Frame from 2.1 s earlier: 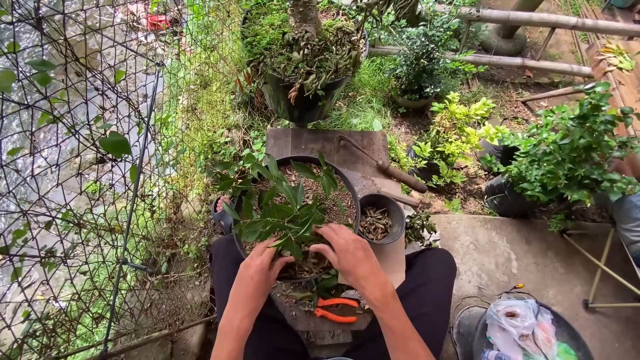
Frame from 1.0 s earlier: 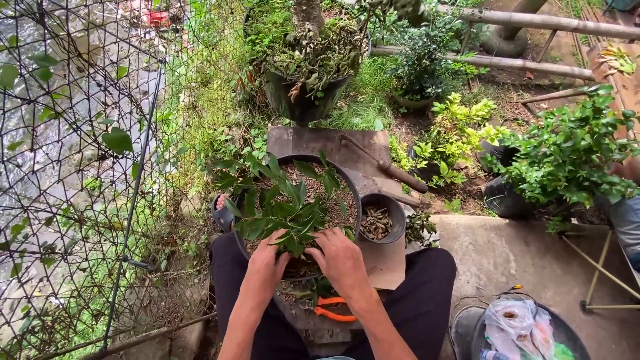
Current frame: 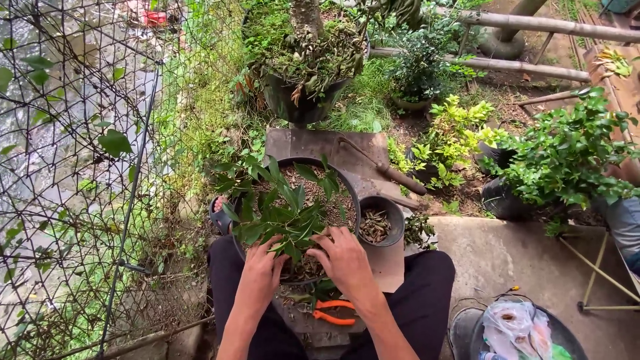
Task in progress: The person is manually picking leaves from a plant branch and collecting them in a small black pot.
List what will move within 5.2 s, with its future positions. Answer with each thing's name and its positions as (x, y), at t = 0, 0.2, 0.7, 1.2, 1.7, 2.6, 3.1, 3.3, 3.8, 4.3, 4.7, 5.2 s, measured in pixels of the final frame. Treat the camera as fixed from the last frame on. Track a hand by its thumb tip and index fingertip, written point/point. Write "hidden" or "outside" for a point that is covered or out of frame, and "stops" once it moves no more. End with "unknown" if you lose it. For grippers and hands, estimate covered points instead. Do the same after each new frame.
left hand: (284, 259)/(285, 252) (287, 261)/(292, 250) (287, 257)/(287, 245) (288, 255)/(290, 243) (288, 256)/(289, 241) (288, 255)/(286, 243) (287, 255)/(287, 244) (289, 257)/(289, 244) (289, 255)/(288, 241) (289, 254)/(291, 236) (298, 270)/(287, 251) (285, 254)/(286, 233)
right hand: (310, 250)/(313, 238) (306, 254)/(311, 247) (309, 256)/(313, 245) (314, 252)/(317, 242) (329, 242)/(328, 235) (383, 221)/(381, 210) (382, 219)/(385, 211) (381, 220)/(382, 208) (323, 249)/(319, 240) (321, 248)/(314, 241) (312, 268)/(307, 240) (319, 241)/(315, 228)

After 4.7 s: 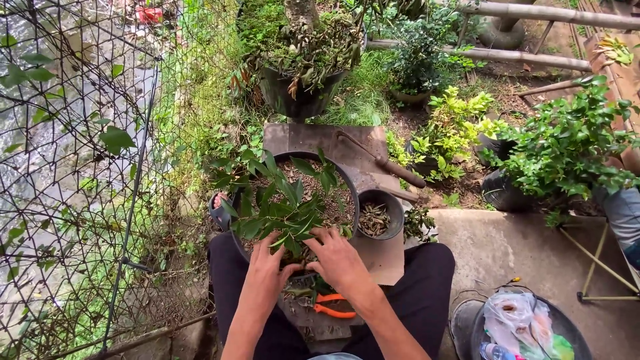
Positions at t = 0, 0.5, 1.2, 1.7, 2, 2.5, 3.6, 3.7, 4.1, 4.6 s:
left hand: (298, 267)/(287, 248) (285, 251)/(285, 230) (293, 260)/(291, 239) (303, 262)/(300, 237) (292, 260)/(284, 236) (293, 258)/(290, 240) (284, 248)/(287, 238) (282, 249)/(285, 238) (282, 250)/(285, 239) (287, 248)/(288, 238)
right hand: (311, 265)/(306, 237) (319, 238)/(315, 225) (311, 253)/(308, 232) (311, 249)/(313, 240) (317, 245)/(317, 226) (318, 246)/(314, 232) (323, 240)/(323, 228) (324, 241)/(322, 230) (322, 243)/(319, 230) (369, 219)/(369, 204)

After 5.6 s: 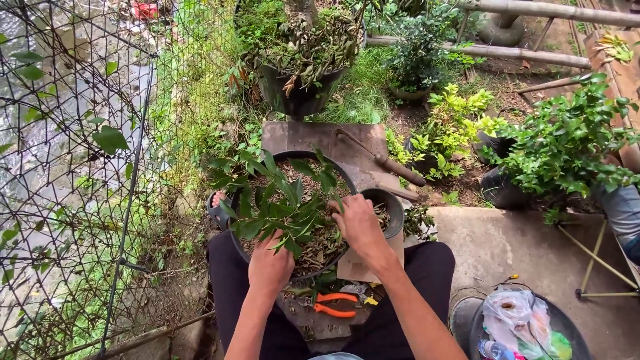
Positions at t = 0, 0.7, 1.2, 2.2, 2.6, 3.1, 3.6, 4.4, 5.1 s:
left hand: (287, 251)/(290, 238) (282, 252)/(288, 237) (291, 267)/(282, 243) (284, 254)/(280, 233) (304, 269)/(297, 241) (288, 262)/(286, 242) (274, 247)/(281, 231) (279, 249)/(283, 234) (270, 248)/(273, 232)
right hand: (336, 215)/(333, 204) (327, 248)/(320, 235) (309, 255)/(315, 239) (314, 243)/(315, 228) (313, 259)/(311, 233) (309, 259)/(309, 242) (309, 251)/(309, 244) (383, 221)/(384, 209) (383, 216)/(383, 208)

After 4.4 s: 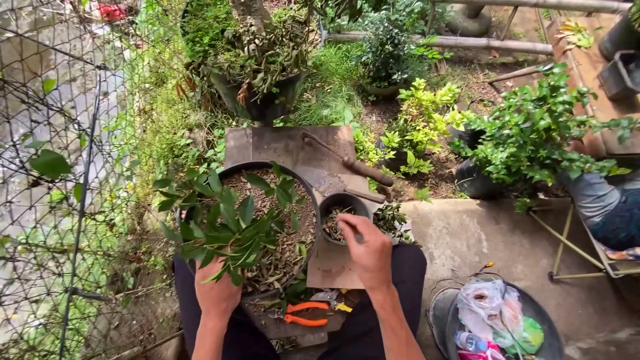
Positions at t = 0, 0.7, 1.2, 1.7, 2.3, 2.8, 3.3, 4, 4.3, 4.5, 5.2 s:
leafy green plant branch: (230, 226) (226, 224) (234, 222) (238, 219) (240, 216) (239, 215) (233, 219) (240, 219) stops
left hand: (237, 262)/(241, 246) (228, 261)/(231, 244) (246, 262)/(242, 241) (243, 257)/(246, 237) (241, 255)/(243, 236) (252, 270)/(244, 246) (259, 273)/(244, 243) (249, 264)/(247, 241) (244, 268)/(243, 242) (256, 275)/(245, 246) (265, 284)/(248, 252)
right hand: (339, 228)/(340, 216) (344, 221)/(345, 212) (257, 272)/(256, 249) (262, 276)/(264, 244) (278, 280)/(278, 239) (277, 268)/(273, 245) (280, 259)/(279, 242) (284, 250)/(282, 240) (276, 260)/(272, 247) (281, 263)/(280, 245) (278, 274)/(279, 251)

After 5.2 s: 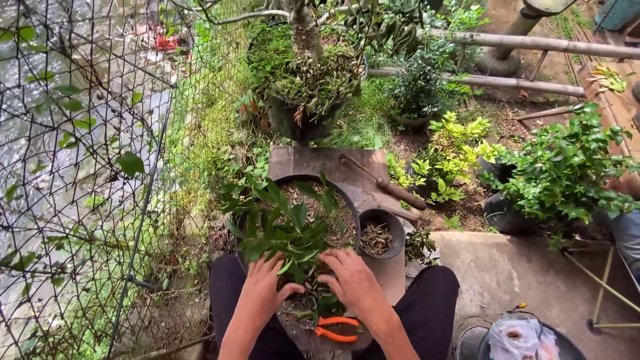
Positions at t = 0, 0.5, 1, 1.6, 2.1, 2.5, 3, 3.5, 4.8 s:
left hand: (303, 290)/(288, 259) (291, 290)/(283, 253) (291, 288)/(283, 248) (276, 269)/(272, 243) (254, 271)/(255, 259) (277, 285)/(269, 269) (302, 276)/(289, 262) (289, 265)/(292, 250) (308, 268)/(295, 259)
right hand: (320, 278)/(321, 257) (320, 275)/(322, 251) (317, 274)/(322, 245) (320, 267)/(322, 245) (282, 283)/(267, 271) (315, 265)/(306, 253) (318, 264)/(315, 253) (321, 259)/(322, 252) (328, 257)/(325, 248)

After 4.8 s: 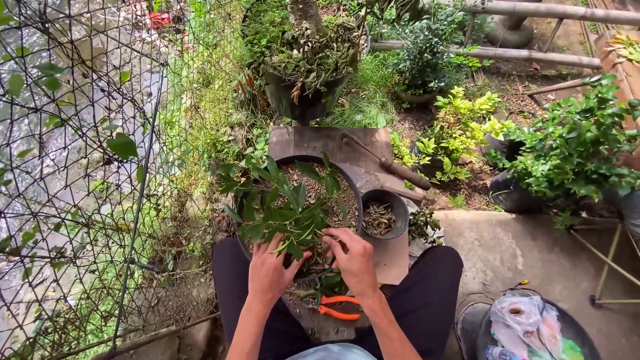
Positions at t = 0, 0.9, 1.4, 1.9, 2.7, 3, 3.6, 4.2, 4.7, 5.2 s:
left hand: (307, 253)/(294, 243) (307, 253)/(291, 250) (307, 254)/(290, 252) (304, 254)/(293, 245) (296, 265)/(291, 247) (300, 261)/(289, 246) (295, 248)/(295, 238) (303, 251)/(300, 243) (292, 254)/(296, 235) (293, 257)/(289, 240)
right hand: (327, 241)/(323, 232) (392, 215)/(392, 208) (393, 217)/(393, 208) (325, 246)/(321, 236) (310, 255)/(310, 245) (328, 241)/(326, 231) (327, 242)/(324, 231) (384, 210)/(396, 190) (325, 253)/(313, 236) (312, 256)/(311, 237)

